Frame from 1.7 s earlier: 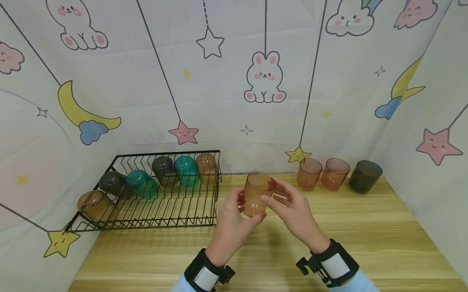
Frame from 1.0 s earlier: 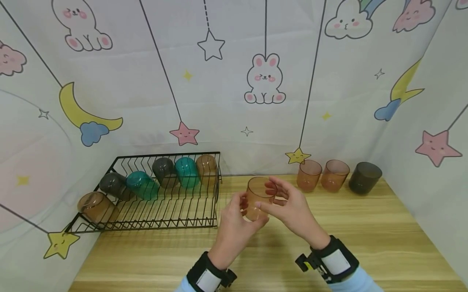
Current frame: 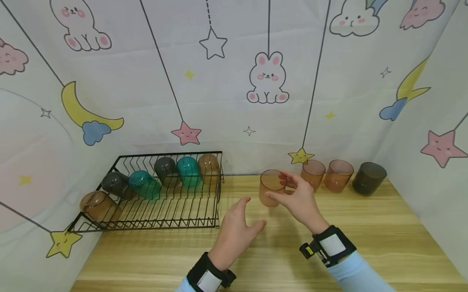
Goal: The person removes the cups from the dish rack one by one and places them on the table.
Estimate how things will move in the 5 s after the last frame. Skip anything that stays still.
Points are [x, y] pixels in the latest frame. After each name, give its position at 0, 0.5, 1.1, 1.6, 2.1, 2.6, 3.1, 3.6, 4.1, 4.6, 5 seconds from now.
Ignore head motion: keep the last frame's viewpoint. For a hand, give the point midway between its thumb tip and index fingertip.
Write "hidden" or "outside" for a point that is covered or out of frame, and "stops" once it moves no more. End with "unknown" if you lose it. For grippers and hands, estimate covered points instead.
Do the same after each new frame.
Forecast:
translucent pink cup: [272, 188] [283, 177] stops
translucent amber cup: [99, 208] [99, 208] [99, 208] [99, 208] [99, 208] hidden hidden hidden hidden [142, 184] [178, 181]
left hand: [254, 207] [256, 208] [254, 210] [239, 199] [163, 172] [124, 180] [117, 192] [113, 200] [120, 194] [143, 178] [176, 179]
right hand: [269, 181] [280, 172] [281, 172] [281, 173] [288, 179] [285, 190] [281, 194] stops

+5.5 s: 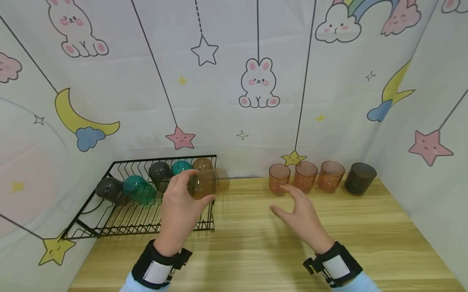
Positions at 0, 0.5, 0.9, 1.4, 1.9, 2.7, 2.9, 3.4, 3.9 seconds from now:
translucent amber cup: [207, 183] [233, 187] [244, 190] [249, 194] [252, 195] [254, 197] [255, 198] [251, 198] [250, 190]
left hand: [203, 184] [225, 189] [239, 193] [246, 197] [248, 199] [252, 200] [252, 200] [249, 202] [243, 203]
right hand: [271, 195] [267, 194] [267, 189] [266, 188] [262, 188] [254, 190] [253, 190] [250, 192] [248, 185]

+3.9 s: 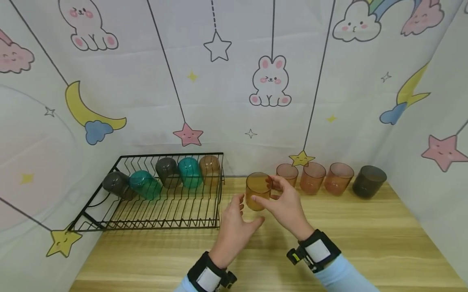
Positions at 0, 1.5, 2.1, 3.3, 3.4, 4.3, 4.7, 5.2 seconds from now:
translucent amber cup: [258, 191] [259, 177] stops
left hand: [250, 203] [249, 205] [244, 202] [129, 172] [129, 172] [139, 178] [131, 181] [121, 182]
right hand: [256, 186] [256, 174] [258, 177] [277, 203] [277, 204] [275, 208] [274, 208] unknown

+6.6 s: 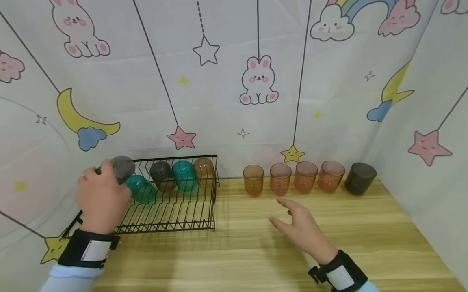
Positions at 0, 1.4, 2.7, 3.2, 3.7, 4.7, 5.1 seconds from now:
translucent dark gray cup: [118, 170] [243, 193] [244, 199] [247, 200] [250, 204] [268, 203] [308, 190]
left hand: [112, 176] [233, 199] [240, 205] [243, 206] [246, 210] stops
right hand: [267, 206] [264, 200] [257, 194] [255, 194] [252, 194] [265, 197] [305, 184]

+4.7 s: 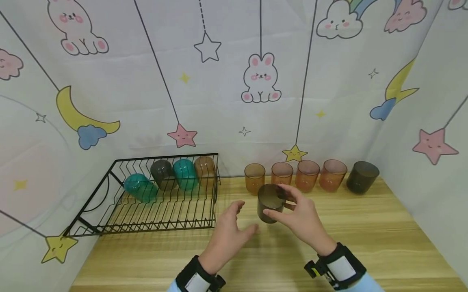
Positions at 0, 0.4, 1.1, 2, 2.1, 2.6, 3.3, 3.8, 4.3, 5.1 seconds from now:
translucent dark gray cup: [271, 203] [311, 189] [366, 193] [369, 195] stops
left hand: [247, 211] [244, 211] [243, 209] [234, 199] [227, 194] [177, 171] [142, 171] [145, 177] [144, 182] [130, 177]
right hand: [267, 196] [308, 183] [362, 185] [367, 182] [364, 180] [330, 179] [276, 209] [267, 220] [267, 220] [267, 215]

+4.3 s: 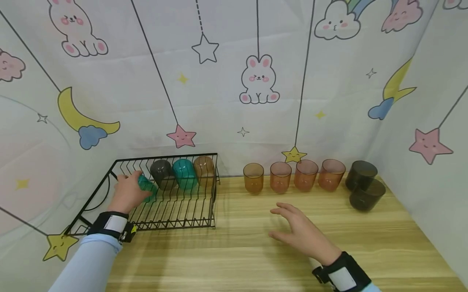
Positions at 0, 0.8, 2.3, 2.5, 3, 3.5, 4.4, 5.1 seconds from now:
translucent teal cup: [145, 187] [133, 182] [238, 195] [246, 196] [250, 198] [252, 200] [252, 202] [254, 203]
left hand: [144, 181] [130, 176] [233, 199] [240, 201] [244, 201] [247, 204] [251, 209] [253, 211]
right hand: [265, 220] [265, 214] [266, 204] [266, 204] [265, 204] [269, 199] [260, 195] [253, 195]

